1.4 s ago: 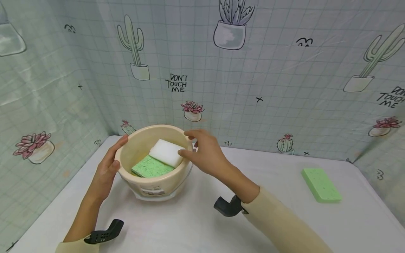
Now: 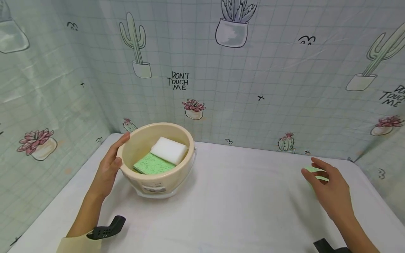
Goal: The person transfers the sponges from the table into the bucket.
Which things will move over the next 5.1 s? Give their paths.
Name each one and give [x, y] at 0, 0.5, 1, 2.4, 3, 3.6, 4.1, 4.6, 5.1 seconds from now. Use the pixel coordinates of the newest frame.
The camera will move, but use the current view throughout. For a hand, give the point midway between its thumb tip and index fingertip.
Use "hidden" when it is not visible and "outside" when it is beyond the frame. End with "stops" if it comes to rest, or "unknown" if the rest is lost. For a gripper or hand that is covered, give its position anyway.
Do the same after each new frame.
green rectangular sponge: [318, 176] [318, 176] [318, 176] [322, 182] [314, 175] [290, 157] [270, 148] [238, 145] [193, 140]
right hand: [308, 164] [332, 183] [335, 191] [332, 194] [324, 184] [300, 167] [280, 158] [248, 154] [205, 148]

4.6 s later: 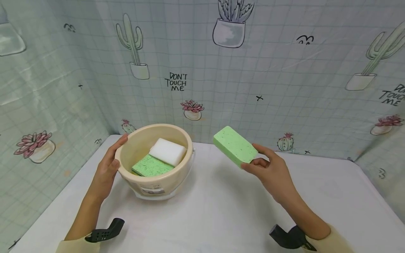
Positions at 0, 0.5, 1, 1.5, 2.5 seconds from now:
green rectangular sponge: [235, 147] [190, 142] [159, 145] [149, 155] [145, 160]
right hand: [247, 155] [203, 150] [171, 151] [160, 155] [154, 156]

